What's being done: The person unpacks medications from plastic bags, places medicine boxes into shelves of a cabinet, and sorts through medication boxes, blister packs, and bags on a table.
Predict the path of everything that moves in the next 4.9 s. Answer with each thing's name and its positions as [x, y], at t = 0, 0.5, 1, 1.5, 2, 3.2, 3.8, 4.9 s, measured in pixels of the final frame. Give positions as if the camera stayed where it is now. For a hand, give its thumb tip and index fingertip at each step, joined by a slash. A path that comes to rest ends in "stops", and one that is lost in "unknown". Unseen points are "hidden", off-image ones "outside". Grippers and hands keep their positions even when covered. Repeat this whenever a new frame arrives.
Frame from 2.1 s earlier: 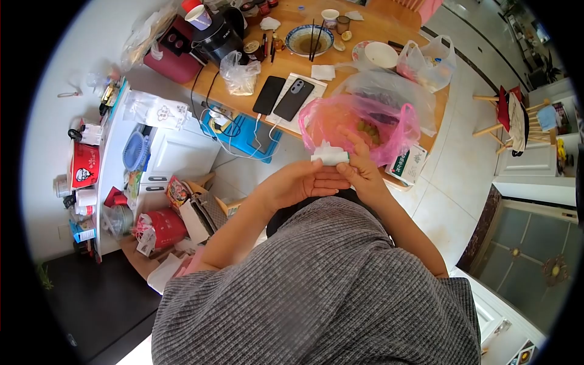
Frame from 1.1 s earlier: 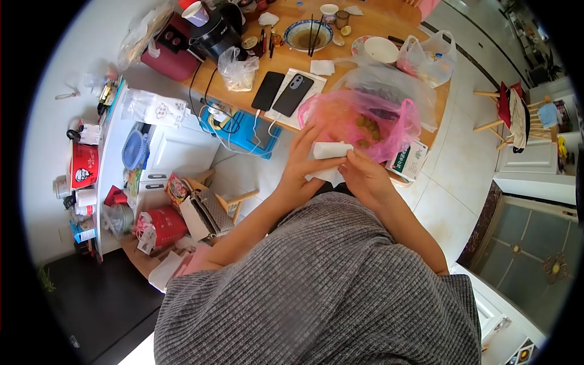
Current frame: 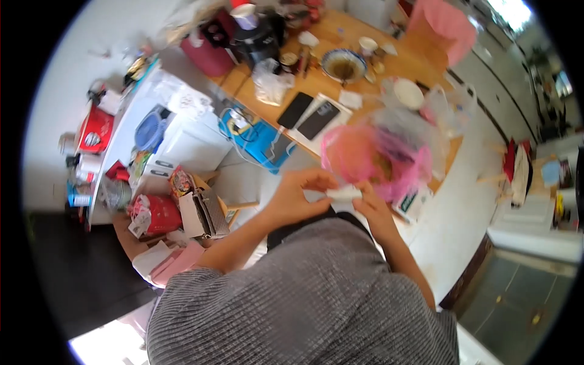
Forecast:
small white tissue-wrapped packet: [343, 193] [297, 189] [241, 169] [230, 145] [228, 145] [166, 109] [131, 89] [114, 88]
left hand: [330, 201]/[333, 187] [284, 187]/[270, 187] [235, 170]/[216, 175] [218, 149]/[206, 149] [215, 138]/[230, 138] [161, 112]/[162, 113] [123, 95]/[120, 96] [120, 90]/[112, 88]
right hand: [354, 201]/[347, 201] [311, 207]/[303, 195] [267, 200]/[256, 169] [239, 159]/[243, 143] [235, 140]/[235, 142] [170, 107]/[169, 106] [173, 105]/[176, 100] [180, 115]/[184, 111]

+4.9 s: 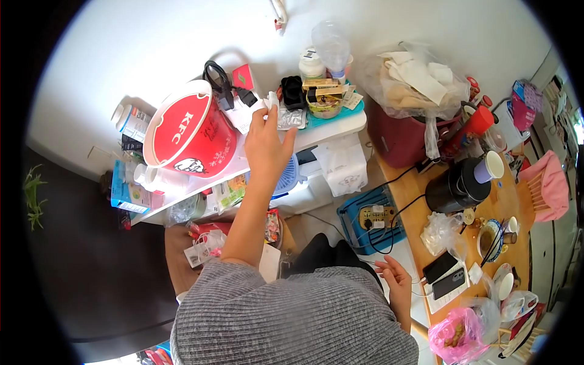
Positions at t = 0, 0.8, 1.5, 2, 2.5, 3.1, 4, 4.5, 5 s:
small white tissue-wrapped packet: [271, 101] [275, 94] [278, 92] [276, 97] stops
gold foil blister pack: [292, 118] [292, 118] [292, 118] [292, 118] [292, 118] [292, 118] [296, 132] [312, 140] [382, 261]
left hand: [292, 129]/[275, 107] [307, 117]/[279, 100] [311, 112]/[280, 101] [314, 116]/[277, 107] [310, 145]/[275, 130] [285, 153]/[275, 141] [281, 141]/[278, 136] [283, 147]/[286, 145] [369, 255]/[369, 249]
right hand: [385, 270]/[386, 256] [385, 271]/[386, 257] [386, 268]/[386, 255] [386, 270]/[387, 257] [381, 273]/[381, 259] [373, 271]/[372, 258] [382, 269]/[380, 257] stops

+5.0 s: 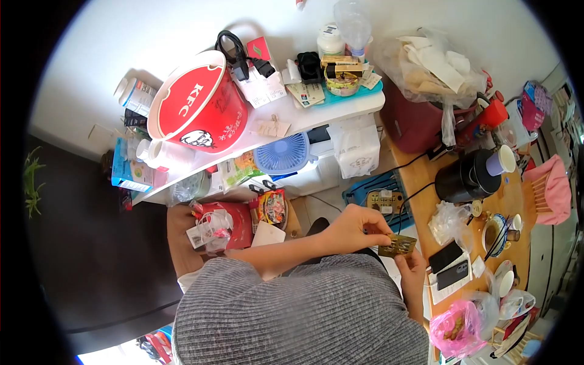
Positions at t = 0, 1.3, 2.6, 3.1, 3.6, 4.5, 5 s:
gold foil blister pack: [397, 245] [398, 243] [426, 277] [422, 339] [426, 360] [453, 362] [455, 354]
stack of teal and white medicine boxes: hidden hidden hidden hidden outside [461, 348] [463, 344]
left hand: [387, 239]/[387, 233] [276, 106]/[272, 103] [446, 276]/[458, 273] [438, 352]/[443, 353] outside outside/[456, 360] [460, 357]/[456, 354]
right hand: [397, 254]/[397, 242] [401, 252]/[398, 249] [435, 293]/[426, 294] [427, 355]/[425, 349] outside [459, 354]/[452, 350] [463, 350]/[453, 347]

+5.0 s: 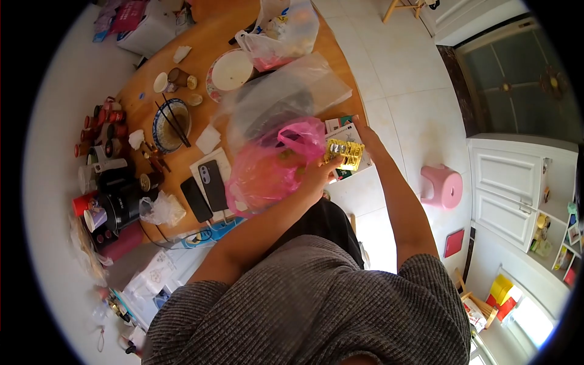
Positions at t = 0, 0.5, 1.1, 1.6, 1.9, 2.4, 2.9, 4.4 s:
gold foil blister pack: [343, 153] [351, 173] [434, 186] [518, 192] [530, 185] [545, 179] [538, 215] [536, 217]
large white medicine box with dark green label: [348, 151] [351, 167] [441, 199] [518, 205] [529, 197] [544, 189] [536, 223] [533, 216]
stack of teal and white medicine boxes: [340, 123] [351, 137] [464, 185] [510, 212] [517, 215] [536, 215] [525, 249] [550, 184]
left hand: [340, 156]/[339, 155] [347, 177]/[347, 174] [433, 188]/[434, 181] [520, 193]/[517, 189] [531, 185]/[528, 186] [546, 178]/[543, 180] [539, 215]/[537, 215] [537, 222]/[534, 214]
right hand: [355, 118]/[354, 129] [367, 136]/[350, 143] [477, 178]/[457, 171] [515, 207]/[502, 197] [518, 216]/[510, 208] [534, 222]/[530, 213] [523, 247]/[520, 243] [553, 186]/[550, 185]

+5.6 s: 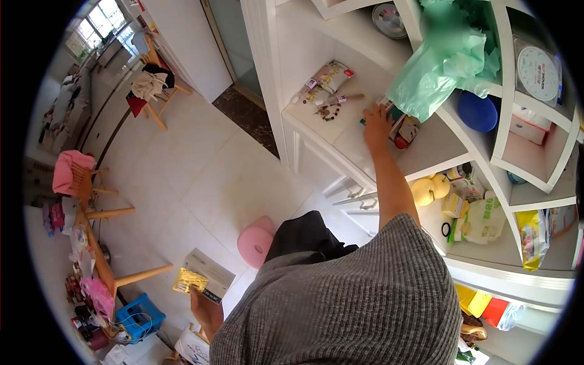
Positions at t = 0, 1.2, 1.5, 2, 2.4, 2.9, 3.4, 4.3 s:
stack of teal and white medicine boxes: [385, 113] [380, 117] [380, 117] [380, 117] [380, 117] [380, 117] [372, 110] [379, 100]
bunch of red, blue, yellow and orange medicine packs: [405, 130] [406, 127] [403, 125] [402, 128] [392, 139] [337, 134] [341, 130] [341, 130]
right hand: [371, 121]/[365, 112] [402, 133]/[404, 129] [395, 131]/[397, 126] [399, 135]/[399, 135] [385, 146]/[385, 146] [347, 140]/[346, 145] [384, 114]/[393, 118] [349, 103]/[350, 100]

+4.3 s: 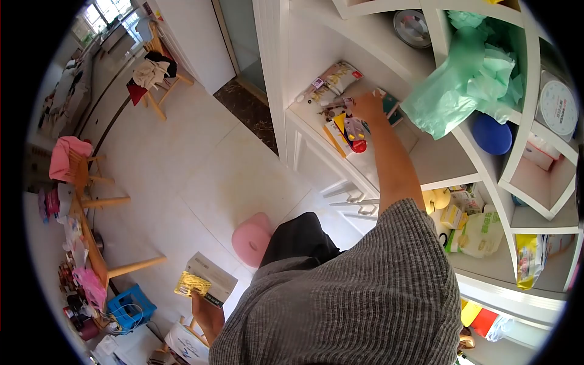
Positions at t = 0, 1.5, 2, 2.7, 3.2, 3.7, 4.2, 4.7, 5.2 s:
gold foil blister pack: [193, 285] [173, 271] [201, 277] [210, 276] [200, 277] [197, 280] stops
large white medicine box with dark green label: [211, 278] [189, 270] [247, 222] [310, 160] [220, 261] [217, 264] [212, 263] stops
stack of teal and white medicine boxes: [388, 106] [407, 138] stops
bunch of red, blue, yellow and orange medicine packs: [347, 133] [347, 133] [347, 133] [347, 133] [347, 133] [340, 133] [376, 121] [375, 137] [383, 124]
left hand: [191, 292]/[197, 278] [170, 281]/[178, 266] [192, 287]/[198, 260] [203, 283]/[210, 261] [195, 286]/[205, 261] [193, 287]/[203, 266] stops
right hand: [356, 106]/[357, 103] [283, 188]/[280, 164] [275, 232]/[267, 220] [322, 188]/[318, 172] [278, 225]/[283, 195] [333, 142]/[350, 112] [369, 107]/[384, 102] [379, 104]/[390, 100] [366, 147]/[365, 131]

